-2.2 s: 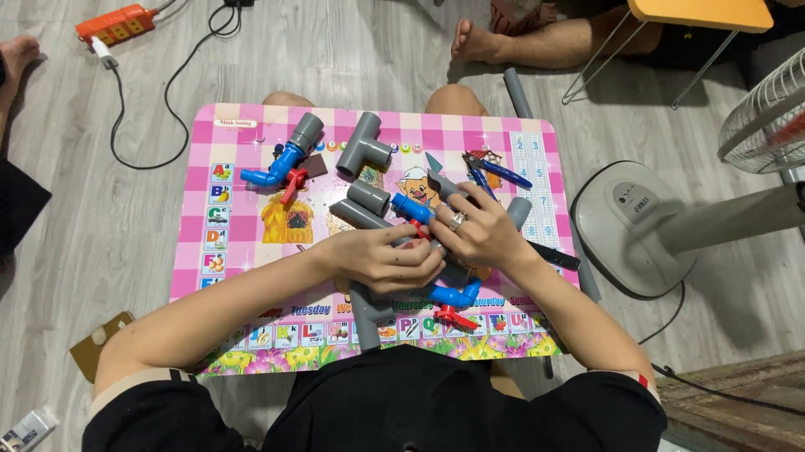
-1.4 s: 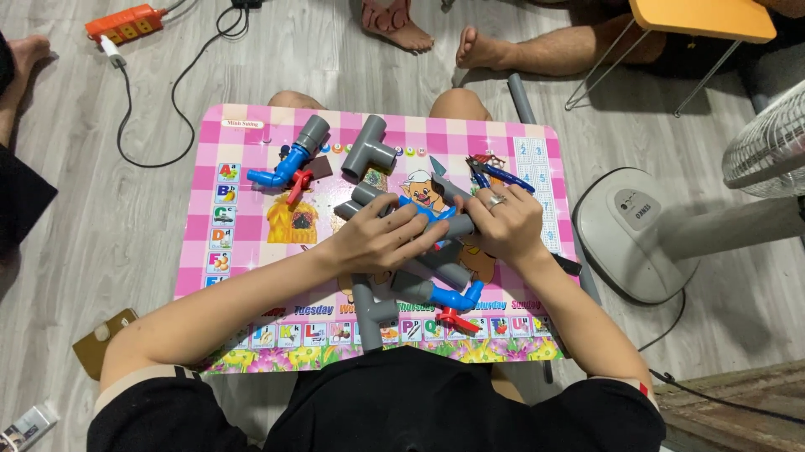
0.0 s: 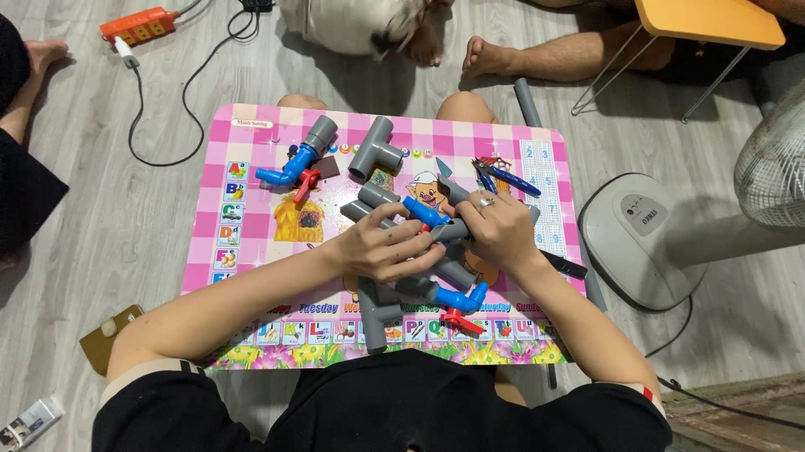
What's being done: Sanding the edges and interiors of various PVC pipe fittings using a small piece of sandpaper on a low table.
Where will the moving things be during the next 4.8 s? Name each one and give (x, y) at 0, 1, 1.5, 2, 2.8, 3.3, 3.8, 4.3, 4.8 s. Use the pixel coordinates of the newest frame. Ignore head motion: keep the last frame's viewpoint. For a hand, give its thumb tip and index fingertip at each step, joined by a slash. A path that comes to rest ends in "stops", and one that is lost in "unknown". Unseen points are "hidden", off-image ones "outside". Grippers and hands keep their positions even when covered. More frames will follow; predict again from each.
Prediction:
left hand: (434, 251)/(439, 248) (427, 248)/(434, 241) (436, 246)/(443, 244) (430, 259)/(433, 251) (433, 258)/(439, 251) (433, 260)/(440, 250) (428, 251)/(436, 245) (430, 241)/(432, 243) (427, 233)/(428, 238)
right hand: (462, 203)/(468, 215) (479, 192)/(476, 190) (450, 205)/(457, 214) (454, 211)/(461, 209) (455, 225)/(466, 217) (457, 223)/(466, 219) (459, 215)/(469, 214) (449, 217)/(466, 213) (446, 226)/(459, 212)

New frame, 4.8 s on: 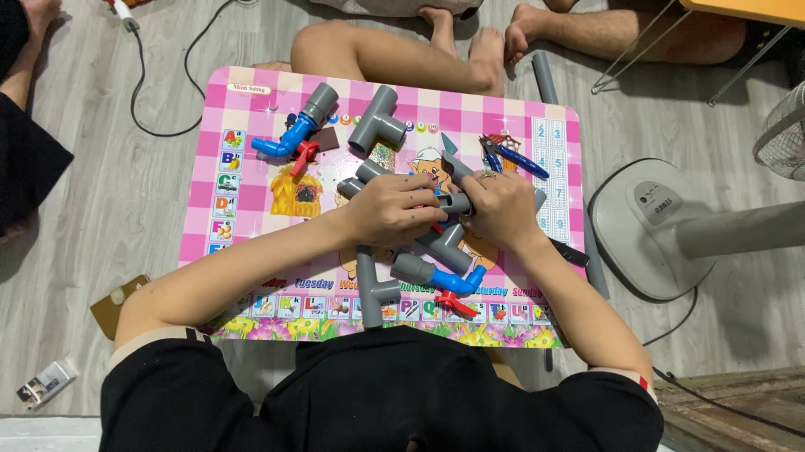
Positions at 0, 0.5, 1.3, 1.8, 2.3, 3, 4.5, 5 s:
grey PVC pipe with notched, slanted end: (455, 202) (448, 204) (446, 206) (440, 209) (440, 206) (437, 207) (428, 197) (440, 198)
long grey PVC pipe with tee end: (370, 291) (367, 298) (361, 299) (358, 299) (377, 298) (385, 297) stops
left hand: (438, 211)/(439, 215) (432, 217)/(430, 219) (426, 220)/(425, 222) (423, 218)/(421, 221) (424, 217)/(422, 222) (421, 217)/(420, 221) (421, 203)/(430, 178) (423, 206)/(436, 193)
right hand: (458, 206)/(471, 191) (455, 207)/(463, 193) (453, 208)/(460, 193) (446, 206)/(453, 196) (447, 199)/(452, 190) (444, 197)/(447, 192) (431, 202)/(429, 167) (433, 211)/(435, 176)

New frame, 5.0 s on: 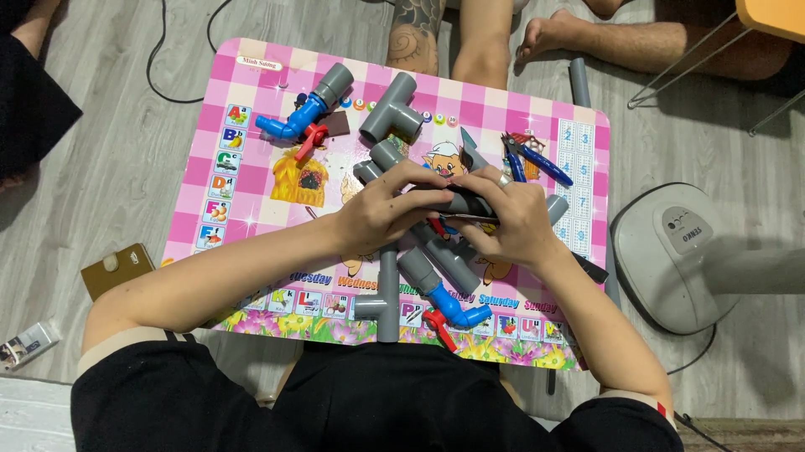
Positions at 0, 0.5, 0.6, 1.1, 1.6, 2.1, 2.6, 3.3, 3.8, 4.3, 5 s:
grey PVC pipe with notched, slanted end: (455, 201) (448, 187) (449, 184) (453, 182) (452, 177) (454, 177) (451, 181) (453, 180) (459, 176) (452, 190) (445, 194)
small dark brown sandpaper piece: (468, 208) (467, 192) (468, 188) (470, 183) (468, 180) (473, 180) (467, 183) (470, 182) (479, 179) (462, 192) (455, 194)
left hand: (437, 208)/(452, 195) (439, 200)/(449, 174) (438, 198)/(447, 168) (437, 187)/(447, 164) (439, 184)/(446, 159) (436, 183)/(443, 156) (439, 190)/(447, 161) (431, 186)/(436, 161) (431, 178)/(437, 152) (445, 202)/(450, 172) (438, 206)/(441, 175)
right hand: (446, 214)/(452, 176) (463, 195)/(459, 172) (464, 192)/(459, 173) (470, 188)/(466, 166) (466, 182)/(463, 163) (472, 182)/(468, 163) (466, 191)/(462, 173) (480, 184)/(469, 176) (485, 181)/(475, 171) (468, 191)/(456, 184) (465, 196)/(453, 190)

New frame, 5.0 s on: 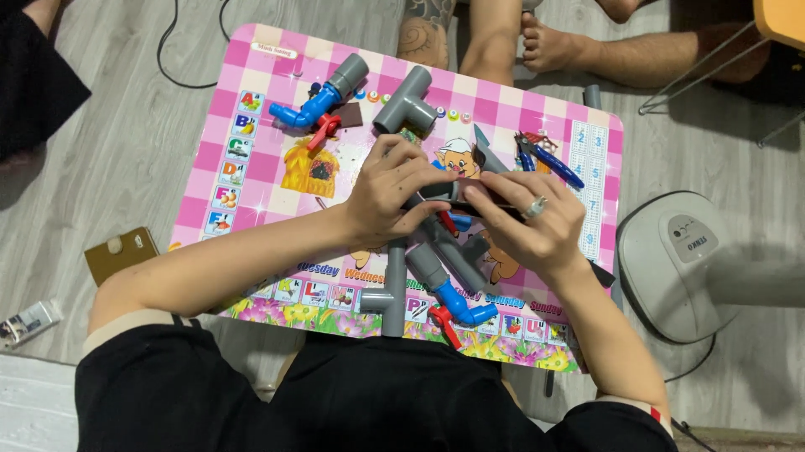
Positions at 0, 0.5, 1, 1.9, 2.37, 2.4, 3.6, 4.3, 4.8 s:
grey PVC pipe with notched, slanted end: (459, 192) (491, 171) (583, 158) (467, 193) (460, 214) stops
small dark brown sandpaper piece: (469, 192) (508, 181) (607, 177) (493, 198) (476, 218) (475, 220) stops
left hand: (452, 204)/(456, 173) (408, 177)/(435, 138) (413, 157)/(430, 150) (439, 198)/(455, 166) (438, 216)/(463, 189) (438, 219)/(464, 192) stops
right hand: (479, 195)/(468, 189) (513, 174)/(511, 167) (575, 165)/(597, 153) (488, 203)/(489, 186) (465, 229)/(472, 204) (463, 229)/(470, 206) stops

